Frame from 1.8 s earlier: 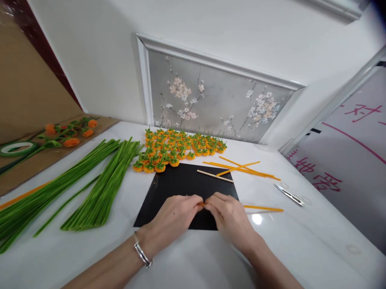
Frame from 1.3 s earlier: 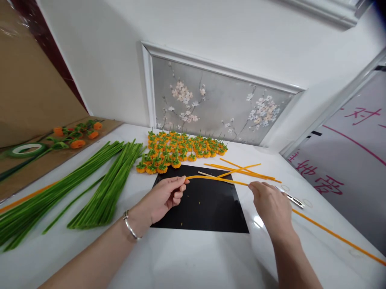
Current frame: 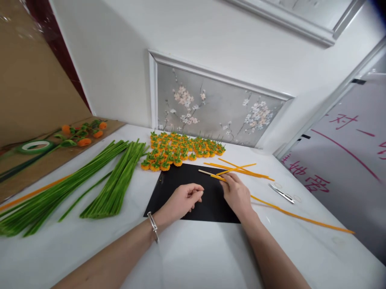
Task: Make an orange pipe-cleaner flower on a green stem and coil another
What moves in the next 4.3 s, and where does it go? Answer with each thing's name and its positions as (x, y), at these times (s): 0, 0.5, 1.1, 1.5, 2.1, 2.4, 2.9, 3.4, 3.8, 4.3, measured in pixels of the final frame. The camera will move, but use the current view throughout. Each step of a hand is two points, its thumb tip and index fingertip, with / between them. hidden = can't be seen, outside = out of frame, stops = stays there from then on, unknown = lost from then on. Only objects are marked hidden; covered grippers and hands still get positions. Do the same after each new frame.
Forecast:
long orange pipe cleaner: (274, 207) (275, 208) (277, 215) (282, 219) (275, 216) (272, 215) (265, 219) (262, 222) stops
wooden stick: (211, 174) (210, 181) (209, 204) (224, 231) (227, 218) (224, 209) (215, 193) (211, 198) (207, 205) (205, 208)
left hand: (204, 192)/(205, 193) (199, 190)/(203, 191) (198, 197)/(194, 207) (211, 204)/(206, 226) (210, 217)/(206, 224) (209, 210)/(200, 218) (202, 198)/(202, 198) (199, 201)/(199, 209) (199, 205)/(200, 213) (200, 204)/(197, 211)
right hand: (224, 181)/(221, 175) (224, 184)/(220, 182) (210, 196)/(207, 190) (217, 199)/(212, 201) (210, 201)/(204, 207) (208, 200)/(203, 208) (204, 207)/(199, 209) (206, 204)/(201, 203) (210, 199)/(203, 200) (208, 199)/(204, 198)

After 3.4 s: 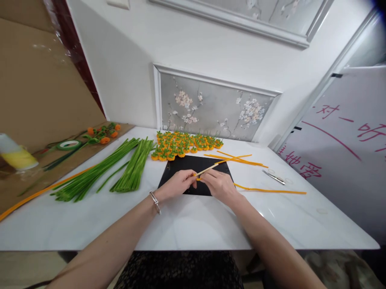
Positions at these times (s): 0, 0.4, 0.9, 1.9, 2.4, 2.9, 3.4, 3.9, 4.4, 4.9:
long orange pipe cleaner: (246, 189) (247, 188) (246, 188) (249, 190) (250, 191) (242, 188) (244, 174) (206, 183) (202, 180) (204, 179)
wooden stick: (205, 170) (202, 175) (201, 178) (207, 184) (214, 176) (205, 169) (206, 178) (216, 185) (205, 167) (210, 180)
left hand: (197, 177)/(197, 184) (197, 179)/(198, 187) (198, 180)/(196, 186) (200, 183)/(198, 188) (201, 179)/(203, 182) (196, 173)/(198, 173) (199, 180)/(200, 179) (203, 186)/(206, 184) (194, 171)/(197, 172) (201, 181)/(202, 181)
right hand: (202, 179)/(199, 180) (206, 175)/(201, 177) (205, 175)/(202, 177) (208, 175)/(205, 177) (204, 180)/(203, 184) (208, 182)/(202, 185) (205, 172)/(204, 173) (207, 178)/(208, 183) (206, 188)/(209, 196) (206, 170)/(206, 173)

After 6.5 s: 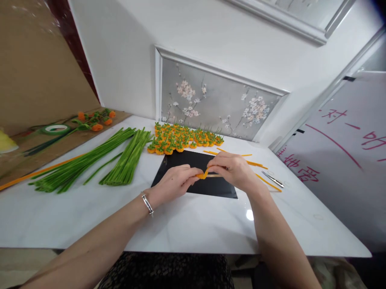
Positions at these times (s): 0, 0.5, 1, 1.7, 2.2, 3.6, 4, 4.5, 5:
long orange pipe cleaner: (204, 175) (205, 174) (203, 174) (204, 173) (206, 173) (208, 173) (204, 167) (206, 167) (209, 170)
wooden stick: (211, 176) (216, 174) (207, 162) (212, 173) (216, 173) (218, 174) (211, 163) (210, 168) (215, 170)
left hand: (196, 176)/(203, 175) (199, 176)/(207, 173) (193, 168)/(201, 162) (196, 175)/(204, 170) (198, 176)/(207, 170) (199, 176)/(210, 165) (193, 169)/(204, 158) (194, 171)/(205, 163) (199, 174)/(209, 167)
right hand: (210, 167)/(207, 170) (207, 174)/(206, 180) (208, 183)/(207, 190) (209, 164)/(208, 167) (209, 171)/(208, 177) (212, 170)/(214, 177) (209, 182)/(213, 189) (216, 163)/(213, 167) (216, 159)/(215, 165)

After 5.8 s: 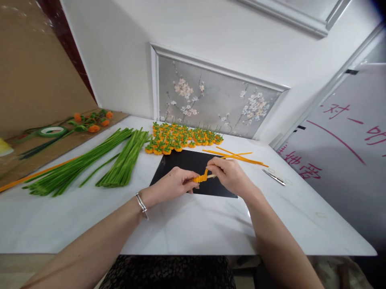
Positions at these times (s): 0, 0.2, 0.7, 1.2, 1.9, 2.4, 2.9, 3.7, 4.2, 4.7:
wooden stick: (209, 177) (209, 177) (205, 179) (213, 184) (203, 169) (202, 175) (212, 185) (203, 166) (201, 174) (207, 181)
left hand: (197, 184)/(200, 188) (194, 180)/(199, 179) (201, 185)/(195, 188) (203, 189)/(205, 186) (194, 175)/(198, 178) (200, 180)/(201, 183) (202, 187)/(201, 187) (195, 172)/(199, 173) (197, 177)/(200, 177) (199, 183)/(199, 182)
right hand: (209, 166)/(207, 171) (209, 166)/(208, 171) (206, 170)/(204, 175) (208, 175)/(206, 181) (204, 183)/(211, 188) (203, 172)/(203, 172) (207, 174)/(210, 175) (207, 185)/(209, 193) (204, 173)/(203, 176) (203, 170)/(204, 172)

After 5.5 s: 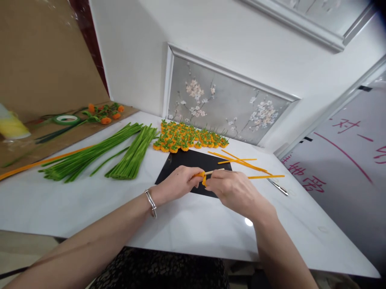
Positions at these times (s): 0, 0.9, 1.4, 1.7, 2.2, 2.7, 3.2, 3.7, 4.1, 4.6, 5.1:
long orange pipe cleaner: (203, 177) (207, 181) (204, 170) (204, 170) (204, 174) (206, 173) (206, 179) (205, 175) (208, 175) (203, 168) (205, 173)
wooden stick: (209, 173) (217, 183) (213, 168) (211, 167) (209, 173) (211, 177) (214, 181) (214, 176) (215, 177) (211, 165) (209, 173)
left hand: (199, 177)/(201, 185) (209, 185)/(207, 185) (206, 172)/(208, 177) (203, 172)/(206, 175) (206, 181)/(208, 174) (205, 177)/(203, 178) (208, 183)/(203, 183) (208, 181)/(205, 175) (207, 178)/(209, 178) (200, 170)/(204, 164) (203, 177)/(204, 174)
right hand: (210, 185)/(211, 192) (213, 178)/(214, 183) (213, 180)/(212, 187) (216, 177)/(215, 183) (212, 167)/(210, 171) (213, 168)/(209, 171) (212, 171)/(210, 175) (210, 171)/(210, 176) (212, 170)/(210, 174) (212, 185)/(212, 193) (212, 168)/(211, 171)

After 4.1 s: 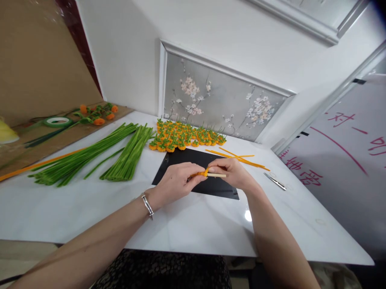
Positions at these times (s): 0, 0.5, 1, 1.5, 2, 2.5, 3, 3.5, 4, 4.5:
long orange pipe cleaner: (204, 173) (200, 166) (202, 171) (204, 172) (201, 172) (199, 171) (197, 171) (200, 172) (199, 172) (202, 171)
wooden stick: (212, 175) (208, 163) (206, 171) (211, 174) (209, 170) (207, 169) (204, 169) (209, 167) (208, 168) (211, 174)
left hand: (204, 176)/(206, 176) (197, 169)/(201, 162) (201, 176)/(201, 173) (204, 176)/(205, 172) (202, 173)/(207, 172) (200, 171)/(201, 173) (200, 173)/(202, 175) (205, 176)/(209, 180) (206, 176)/(211, 181) (202, 176)/(205, 158)
right hand: (209, 168)/(207, 173) (209, 183)/(210, 192) (208, 166)/(208, 169) (210, 168)/(208, 173) (210, 178)/(208, 168) (203, 172)/(205, 171) (204, 170)/(200, 170) (211, 167)/(206, 162) (204, 173)/(203, 157) (209, 174)/(206, 170)

